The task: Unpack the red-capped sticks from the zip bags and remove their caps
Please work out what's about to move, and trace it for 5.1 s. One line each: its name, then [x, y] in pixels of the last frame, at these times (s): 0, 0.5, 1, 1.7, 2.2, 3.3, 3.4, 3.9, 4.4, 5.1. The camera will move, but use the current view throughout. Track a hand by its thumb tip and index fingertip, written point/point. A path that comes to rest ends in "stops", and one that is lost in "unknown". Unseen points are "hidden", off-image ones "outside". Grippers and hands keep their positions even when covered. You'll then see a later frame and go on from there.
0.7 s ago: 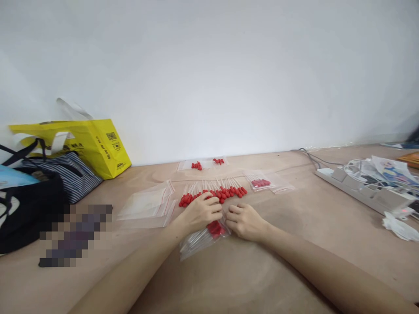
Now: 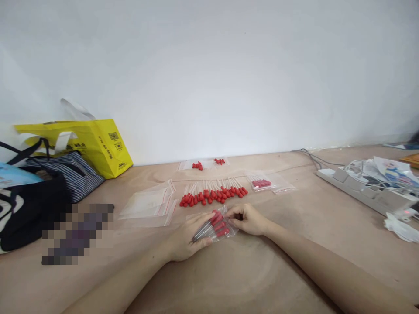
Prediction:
bunch of red-capped sticks: hidden hidden hidden [223, 227] [240, 210] [243, 184] [243, 184] [248, 187] stops
right hand: [231, 222]/[221, 221] [226, 238]/[223, 224] [226, 241]/[225, 228] [225, 240]/[223, 228] [243, 214]/[241, 206] [243, 186]/[244, 185] [241, 188]/[244, 187] [245, 184]/[247, 190] [248, 187]/[249, 193] [226, 223]/[222, 219]

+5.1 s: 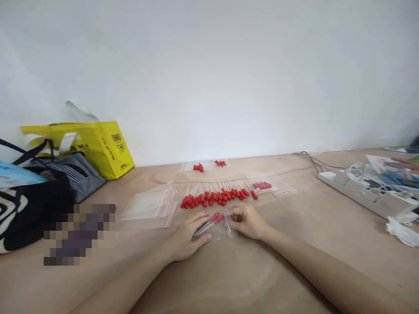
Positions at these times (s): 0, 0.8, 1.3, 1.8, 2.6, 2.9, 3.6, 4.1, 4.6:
clear zip bag: [213, 227] [212, 227] [214, 227] [213, 228] [212, 229] [211, 230] [151, 205] stops
clear zip bag: [262, 183] [262, 183] [262, 183] [262, 183] [262, 183] [262, 183] [259, 184] [272, 176] [210, 229]
bunch of red-capped sticks: [209, 223] [212, 225] [215, 228] [235, 217] [251, 190] [250, 193] stops
right hand: [227, 225]/[223, 221] [223, 229]/[219, 222] [222, 234]/[222, 224] [240, 223]/[236, 219] [251, 192]/[246, 190] [249, 197]/[247, 196] [266, 191]/[261, 188] [283, 173]/[282, 174] [233, 227]/[229, 230]

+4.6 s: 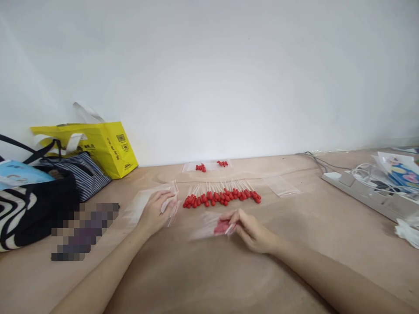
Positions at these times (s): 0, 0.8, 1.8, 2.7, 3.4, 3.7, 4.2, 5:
clear zip bag: [213, 228] [212, 240] [212, 237] [211, 238] [212, 233] [212, 230] stops
left hand: [174, 200]/[176, 197] [223, 224]/[233, 223] [222, 219]/[227, 226] [226, 228]/[222, 233] [207, 249]/[214, 219] [207, 247]/[214, 217] [209, 244]/[213, 219] [210, 242]/[215, 220]
right hand: [235, 226]/[232, 230] [232, 225]/[236, 228] [232, 230]/[232, 235] [231, 232]/[234, 238] [235, 235]/[229, 235] [229, 226]/[219, 223] [223, 242]/[220, 224] [225, 228]/[226, 222]

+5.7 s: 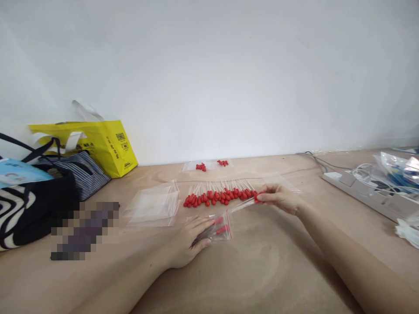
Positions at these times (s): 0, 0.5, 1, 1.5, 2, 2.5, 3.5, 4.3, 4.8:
bunch of red-capped sticks: [249, 201] [251, 185] [248, 190] [249, 191] [250, 191] [250, 191] hidden hidden hidden
bunch of red-capped sticks: [212, 229] [212, 229] [212, 229] [212, 229] [214, 230] [227, 226] [257, 188] [254, 191] [254, 191]
right hand: [258, 200]/[260, 198] [250, 185]/[250, 187] [243, 190]/[245, 192] [243, 198]/[244, 203] [221, 239]/[216, 226] [229, 236]/[225, 228] [255, 187]/[257, 188] [234, 239]/[218, 228] [239, 220]/[234, 226]

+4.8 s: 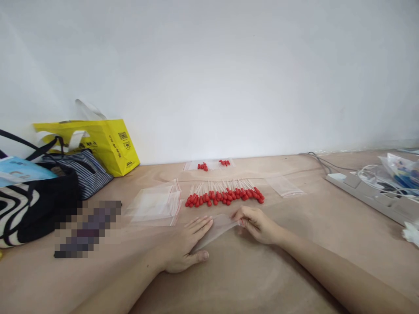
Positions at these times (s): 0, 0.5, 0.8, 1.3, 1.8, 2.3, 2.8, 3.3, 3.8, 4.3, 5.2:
clear zip bag: [217, 230] [271, 180] [278, 182] stops
thin clear stick: hidden hidden hidden hidden hidden hidden [223, 194] [220, 215] [221, 217] stops
small red cap: hidden hidden hidden hidden hidden hidden [218, 203] [213, 216] [215, 216] [215, 220] [215, 220]
left hand: [207, 259]/[214, 223] [207, 252]/[214, 224] [208, 252]/[214, 224] [211, 212]/[214, 197] [216, 198]/[216, 188] [214, 202]/[218, 197] [220, 206]/[222, 204] [212, 219]/[217, 217] [213, 218]/[218, 214] [212, 219]/[218, 220] [211, 219]/[216, 221]
right hand: [242, 221]/[237, 227] [279, 186]/[275, 184] [276, 189]/[270, 186] [226, 204]/[228, 191] [224, 196]/[226, 187] [228, 186]/[227, 187] [225, 214]/[222, 215] [220, 218]/[218, 214] [220, 217]/[219, 216] [221, 220]/[223, 222] [222, 220]/[223, 222]

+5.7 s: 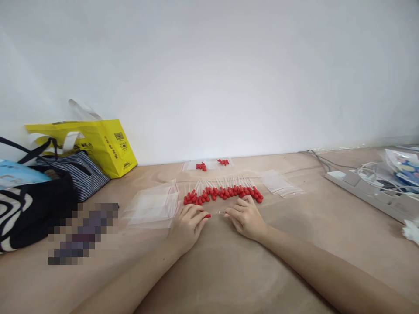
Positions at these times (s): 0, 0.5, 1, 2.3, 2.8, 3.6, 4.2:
thin clear stick: [223, 212] [223, 199] [217, 205] [219, 210] stops
small red cap: [208, 215] [193, 218] hidden hidden hidden hidden hidden
red-capped stick: hidden hidden hidden [215, 212] [217, 217] [218, 221] [219, 222]
left hand: [205, 218]/[207, 215] [193, 219]/[196, 219] [196, 220]/[196, 219] [210, 213]/[205, 217] [213, 217]/[216, 210] [209, 220]/[219, 218] [209, 222]/[217, 222]
right hand: [228, 215]/[225, 213] [233, 211]/[220, 202] [219, 217]/[214, 217] [225, 215]/[222, 199] [223, 216]/[218, 216] [223, 219]/[221, 222] [224, 221]/[223, 224]

